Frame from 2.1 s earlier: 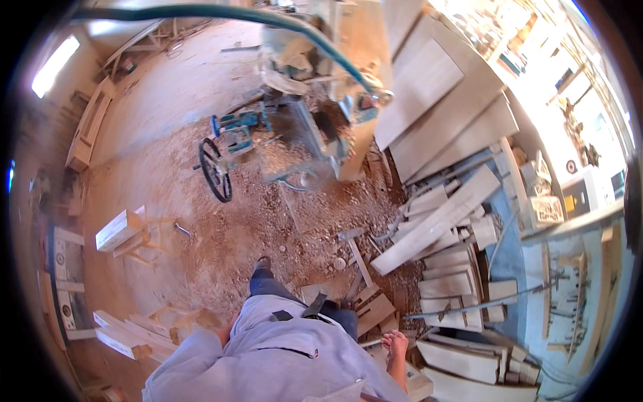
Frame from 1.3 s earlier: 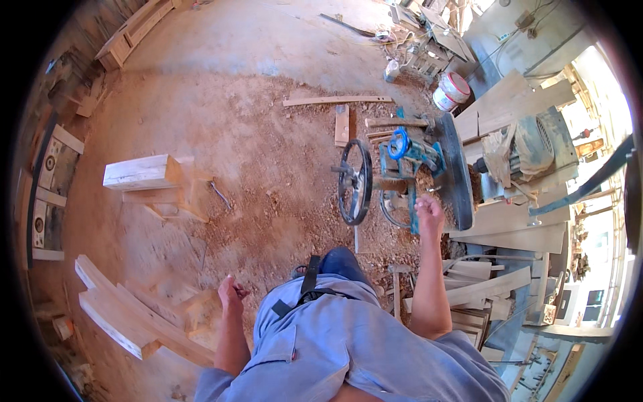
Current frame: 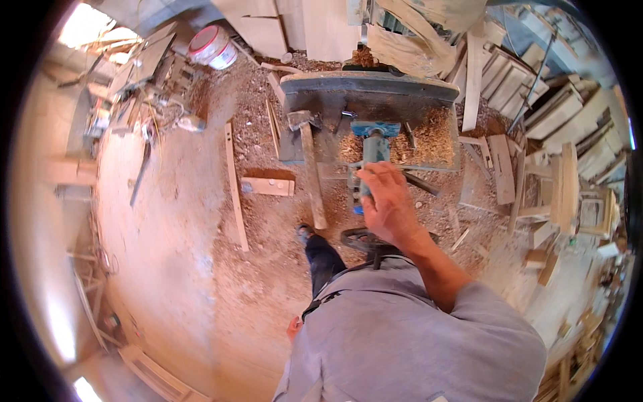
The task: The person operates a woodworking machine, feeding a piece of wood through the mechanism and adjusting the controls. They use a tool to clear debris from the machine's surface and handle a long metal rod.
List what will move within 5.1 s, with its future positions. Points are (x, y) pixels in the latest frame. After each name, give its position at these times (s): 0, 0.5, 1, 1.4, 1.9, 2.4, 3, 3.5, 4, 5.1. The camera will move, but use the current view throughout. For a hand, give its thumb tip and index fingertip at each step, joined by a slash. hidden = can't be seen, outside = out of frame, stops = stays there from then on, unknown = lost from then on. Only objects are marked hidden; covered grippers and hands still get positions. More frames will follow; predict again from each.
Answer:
wooden-handled hammer: (310, 169) (310, 169) (311, 169) (318, 155) (308, 128) stops
left hand: (301, 317)/(299, 313) (251, 171)/(250, 159) (293, 126)/(304, 113) (301, 110)/(306, 93) (400, 85)/(407, 67) (401, 95)/(410, 83) (390, 86)/(401, 76) (402, 77)/(409, 67) stops
right hand: (369, 198)/(366, 178) (369, 193)/(367, 176) (363, 194)/(365, 180) (361, 194)/(362, 181) (368, 121)/(389, 109) (383, 67)/(405, 72) (403, 80)/(403, 65) (411, 71)/(406, 56) stops

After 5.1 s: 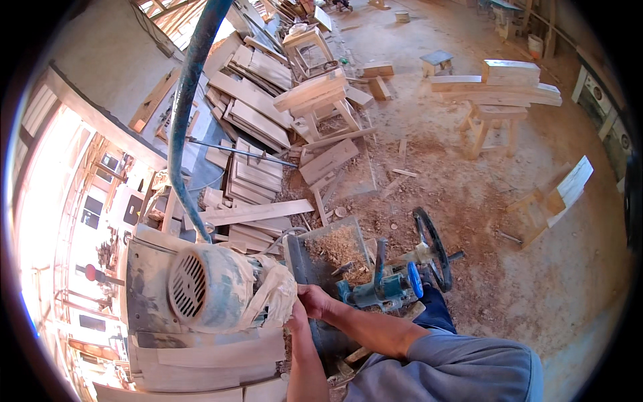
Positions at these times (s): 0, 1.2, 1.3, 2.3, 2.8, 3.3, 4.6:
left hand: (292, 287)/(276, 284) (304, 280)/(287, 279) (304, 280)/(287, 279) (305, 279)/(286, 278) (308, 277)/(282, 276) (315, 275)/(288, 275) (308, 278)/(284, 277)
right hand: (288, 284)/(275, 288) (300, 269)/(283, 275) (302, 269)/(285, 275) (306, 269)/(290, 273) (306, 271)/(291, 275) (305, 274)/(290, 278) (306, 269)/(291, 272)

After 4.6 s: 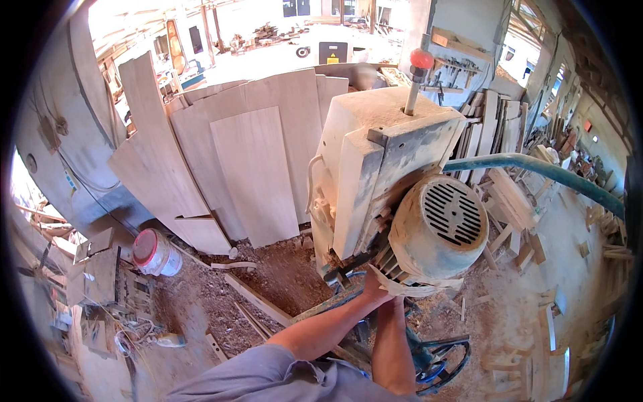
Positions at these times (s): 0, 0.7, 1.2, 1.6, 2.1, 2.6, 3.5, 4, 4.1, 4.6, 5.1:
left hand: (404, 281)/(400, 259) (385, 272)/(384, 264) (390, 271)/(389, 260) (389, 269)/(387, 257) (390, 268)/(387, 256) (391, 271)/(387, 255) (388, 275)/(386, 263) (385, 270)/(385, 258) (384, 270)/(384, 258) (387, 275)/(387, 263) (401, 282)/(396, 258)
right hand: (407, 274)/(397, 259) (381, 270)/(376, 259) (388, 272)/(380, 257) (395, 267)/(382, 252) (390, 272)/(385, 256) (394, 264)/(386, 249) (388, 275)/(380, 260) (391, 263)/(381, 250) (391, 265)/(381, 252) (387, 274)/(380, 262) (409, 271)/(395, 257)

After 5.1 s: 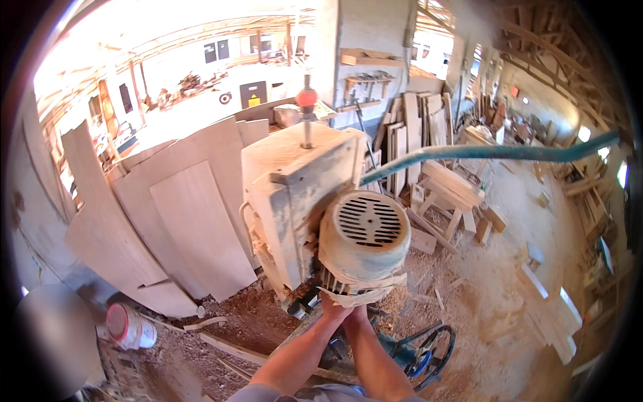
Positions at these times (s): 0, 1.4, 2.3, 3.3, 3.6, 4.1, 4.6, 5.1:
left hand: (360, 295)/(347, 275) (311, 301)/(309, 295) (290, 317)/(285, 323) (330, 290)/(321, 279) (334, 290)/(325, 279) (339, 290)/(331, 277) (341, 293)/(334, 278) (328, 288)/(321, 276)
right hand: (363, 283)/(347, 274) (371, 306)/(369, 295) (338, 300)/(337, 284) (340, 283)/(333, 282) (339, 281)/(330, 275) (339, 281)/(328, 278) (336, 282)/(325, 277) (347, 305)/(346, 302)

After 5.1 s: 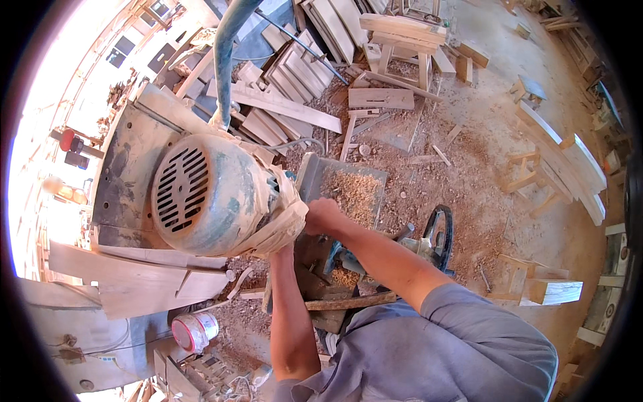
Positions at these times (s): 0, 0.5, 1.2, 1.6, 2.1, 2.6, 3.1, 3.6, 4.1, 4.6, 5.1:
left hand: (283, 215)/(272, 206) (244, 234)/(255, 211) (297, 226)/(288, 218) (296, 225)/(287, 217) (291, 224)/(281, 216) (289, 220)/(275, 212) (276, 232)/(263, 221) (279, 235)/(272, 225) (292, 226)/(278, 220) (292, 229)/(281, 222) (299, 227)/(285, 218)
right hand: (313, 223)/(312, 219) (314, 239)/(315, 231) (293, 224)/(290, 216) (293, 226)/(289, 218) (294, 224)/(286, 218) (295, 226)/(290, 219) (282, 230)/(277, 216) (276, 234)/(272, 218) (276, 226)/(270, 220) (277, 228)/(272, 220) (280, 231)/(275, 222)

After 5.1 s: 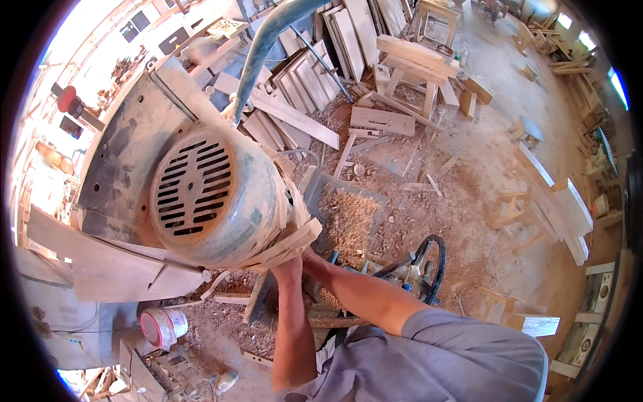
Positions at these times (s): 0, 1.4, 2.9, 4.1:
left hand: (294, 240)/(280, 229) (264, 251)/(255, 239) (277, 243)/(261, 230) (286, 242)/(271, 229)

